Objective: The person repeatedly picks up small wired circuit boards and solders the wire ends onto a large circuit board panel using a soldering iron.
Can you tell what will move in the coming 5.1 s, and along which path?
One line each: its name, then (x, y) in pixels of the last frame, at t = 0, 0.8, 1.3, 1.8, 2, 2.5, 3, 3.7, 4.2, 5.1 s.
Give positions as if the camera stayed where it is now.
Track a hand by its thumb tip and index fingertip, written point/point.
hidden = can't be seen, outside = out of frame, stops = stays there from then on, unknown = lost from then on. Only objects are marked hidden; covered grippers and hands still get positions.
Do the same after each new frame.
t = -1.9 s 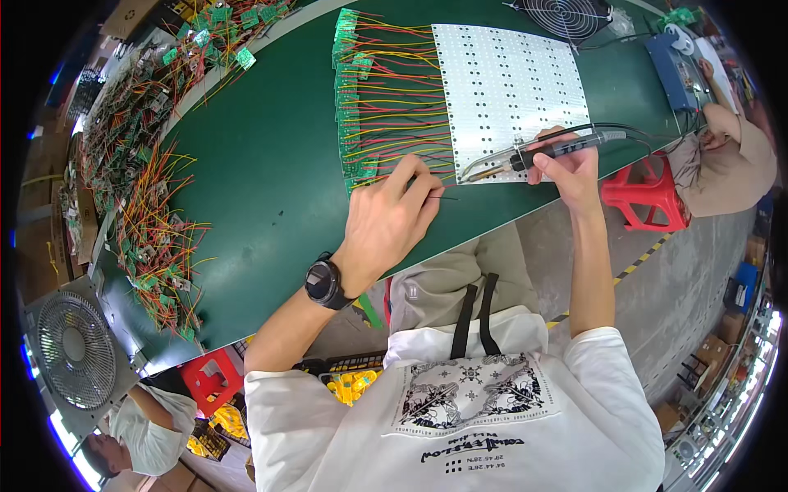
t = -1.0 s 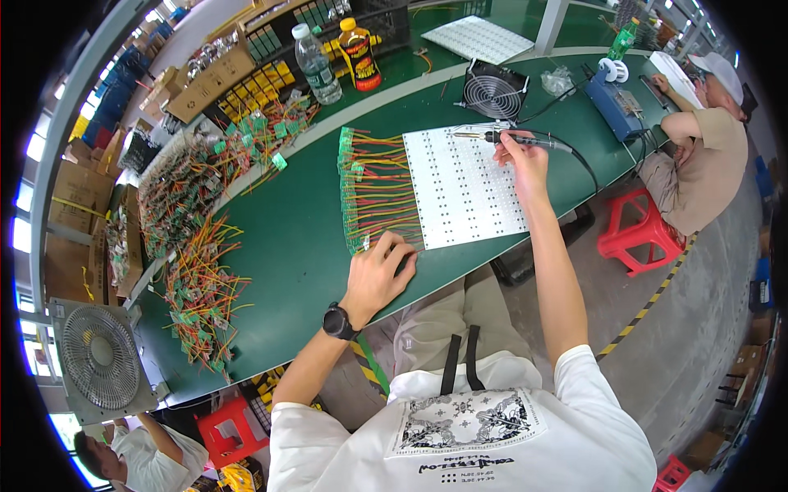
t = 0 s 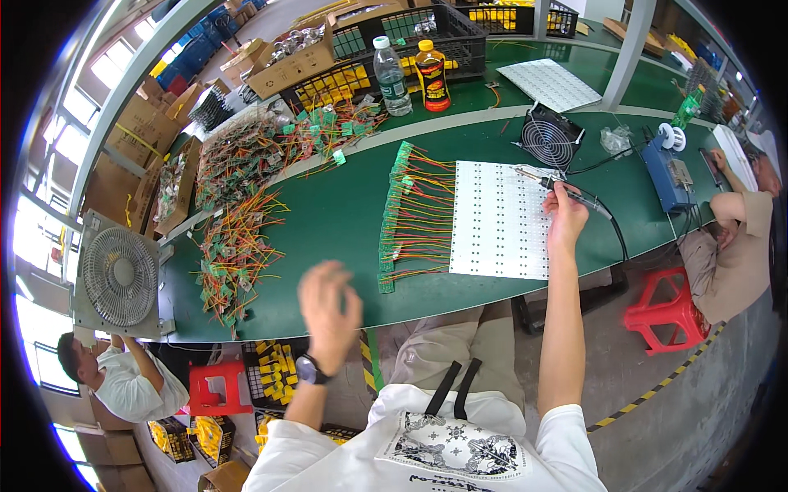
small green wired circuit board: hidden hidden hidden hidden hidden hidden (254, 287) (283, 274) (321, 268) (437, 168)
small green wired circuit board: hidden hidden hidden hidden hidden hidden hidden (295, 285) (278, 284) (288, 287)
left hand: (346, 291)/(346, 275) (284, 261)/(280, 255) outside/(480, 487) outside (405, 486)/(388, 470) (236, 306)/(233, 314) (262, 305)/(259, 298) (274, 251)/(270, 248) (317, 252)/(315, 249) (442, 140)/(450, 138)

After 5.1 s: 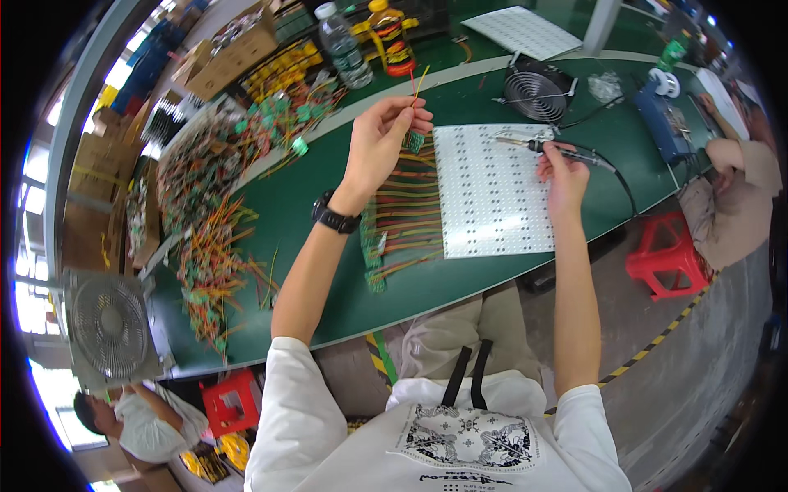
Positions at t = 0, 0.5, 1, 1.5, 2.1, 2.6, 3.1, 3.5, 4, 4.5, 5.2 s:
soldering iron: (550, 149) (558, 156) (568, 115) (551, 119) (535, 124) (534, 127) (532, 126) (538, 125) (540, 124) (532, 127) (531, 127)
left hand: (414, 109)/(423, 105) (452, 116)/(451, 111) (456, 119)/(455, 118) (448, 113)/(450, 114) (450, 132)/(449, 131) (445, 132)/(446, 130) (446, 132)/(445, 130) (446, 131)/(445, 130) (459, 124)/(454, 134) (453, 131)/(449, 130) (453, 131)/(449, 129)
right hand: (547, 145)/(546, 145) (556, 152)/(556, 150) (562, 113)/(561, 110) (548, 115)/(548, 116) (529, 122)/(528, 122) (527, 124)/(525, 123) (524, 124)/(524, 123) (535, 122)/(533, 121) (536, 121)/(534, 122) (528, 125)/(528, 124) (527, 125)/(525, 124)

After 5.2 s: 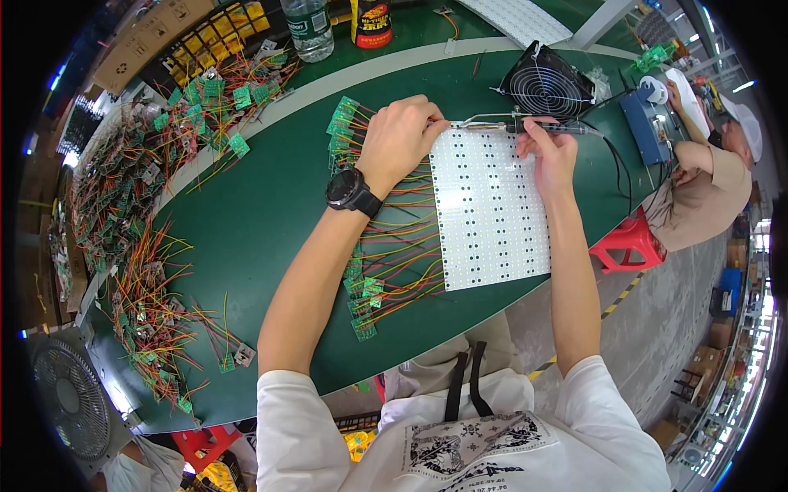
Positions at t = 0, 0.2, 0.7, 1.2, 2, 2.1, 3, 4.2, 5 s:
small green wired circuit board: (244, 355) (244, 355) (244, 355) (244, 355) (244, 351) (239, 356) (395, 187) hidden hidden
left hand: (444, 124)/(436, 120) (444, 124)/(436, 120) (443, 125)/(436, 122) (442, 114)/(433, 106) (242, 345)/(233, 363) (245, 343)/(227, 356) (394, 149)/(397, 154) (433, 141)/(429, 138) (434, 140)/(429, 137)

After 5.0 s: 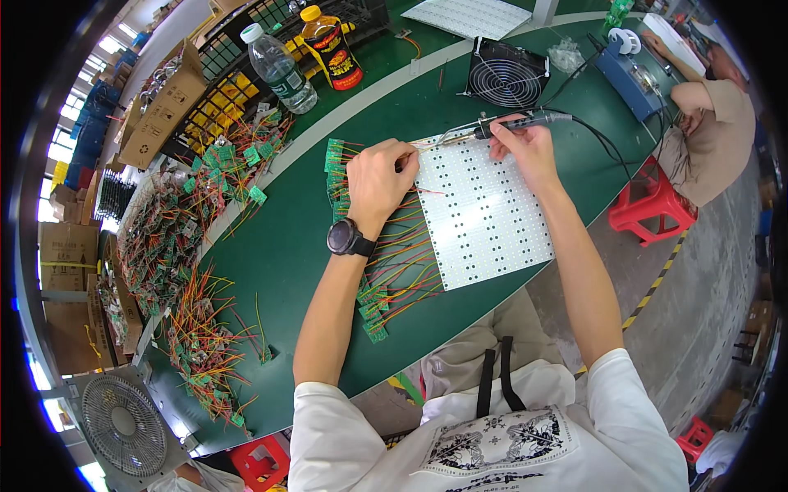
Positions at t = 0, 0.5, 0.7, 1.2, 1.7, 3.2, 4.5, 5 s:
left hand: (415, 156)/(410, 155) (416, 153)/(411, 151) (422, 149)/(416, 165) (425, 154)/(417, 157) (419, 162)/(413, 159) (421, 162)/(413, 161) (268, 354)/(250, 350) (274, 348)/(258, 344)

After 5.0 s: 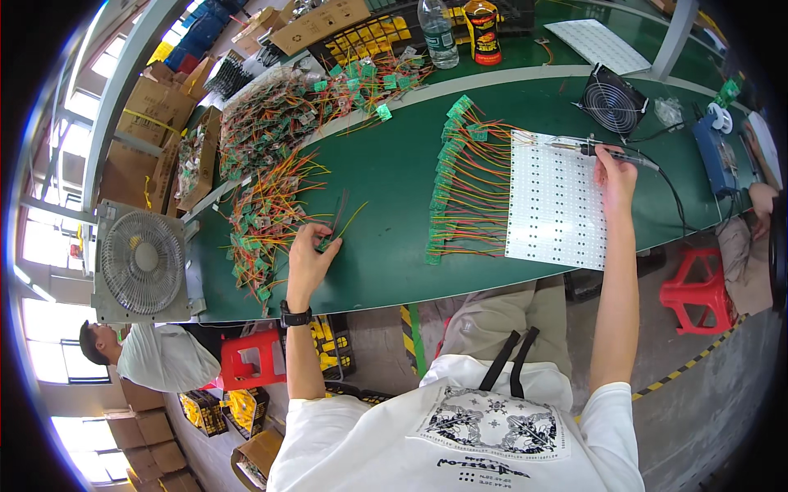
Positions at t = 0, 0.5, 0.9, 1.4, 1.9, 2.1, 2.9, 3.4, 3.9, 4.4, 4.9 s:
small green wired circuit board: (324, 244) (316, 250) (348, 230) (493, 116) (492, 138) (491, 145) (488, 169) hidden hidden hidden hidden
left hand: (337, 242)/(324, 232) (323, 246)/(324, 241) (340, 219)/(348, 210) (480, 91)/(449, 59) (528, 112)/(532, 111) (528, 116)/(532, 118) (513, 130)/(512, 137) (515, 145)/(509, 143) (516, 114)/(514, 114) (522, 153)/(518, 148) (517, 152)/(513, 150)

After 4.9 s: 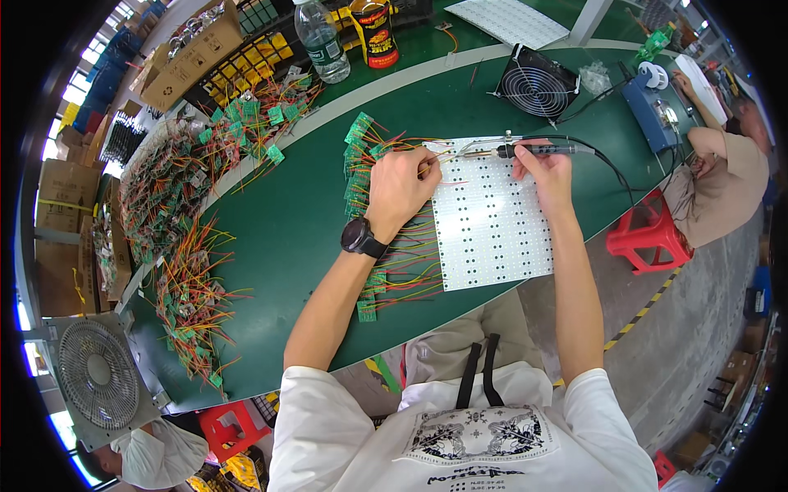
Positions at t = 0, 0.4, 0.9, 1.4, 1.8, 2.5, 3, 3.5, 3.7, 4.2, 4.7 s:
left hand: (434, 165)/(428, 163) (434, 164)/(428, 161) (434, 165)/(429, 163) (436, 162)/(430, 161) (457, 175)/(453, 174) (441, 172)/(438, 168) (439, 171)/(435, 167) (439, 169)/(434, 167) (439, 171)/(435, 167) (439, 169)/(435, 166) (309, 132)/(287, 135)

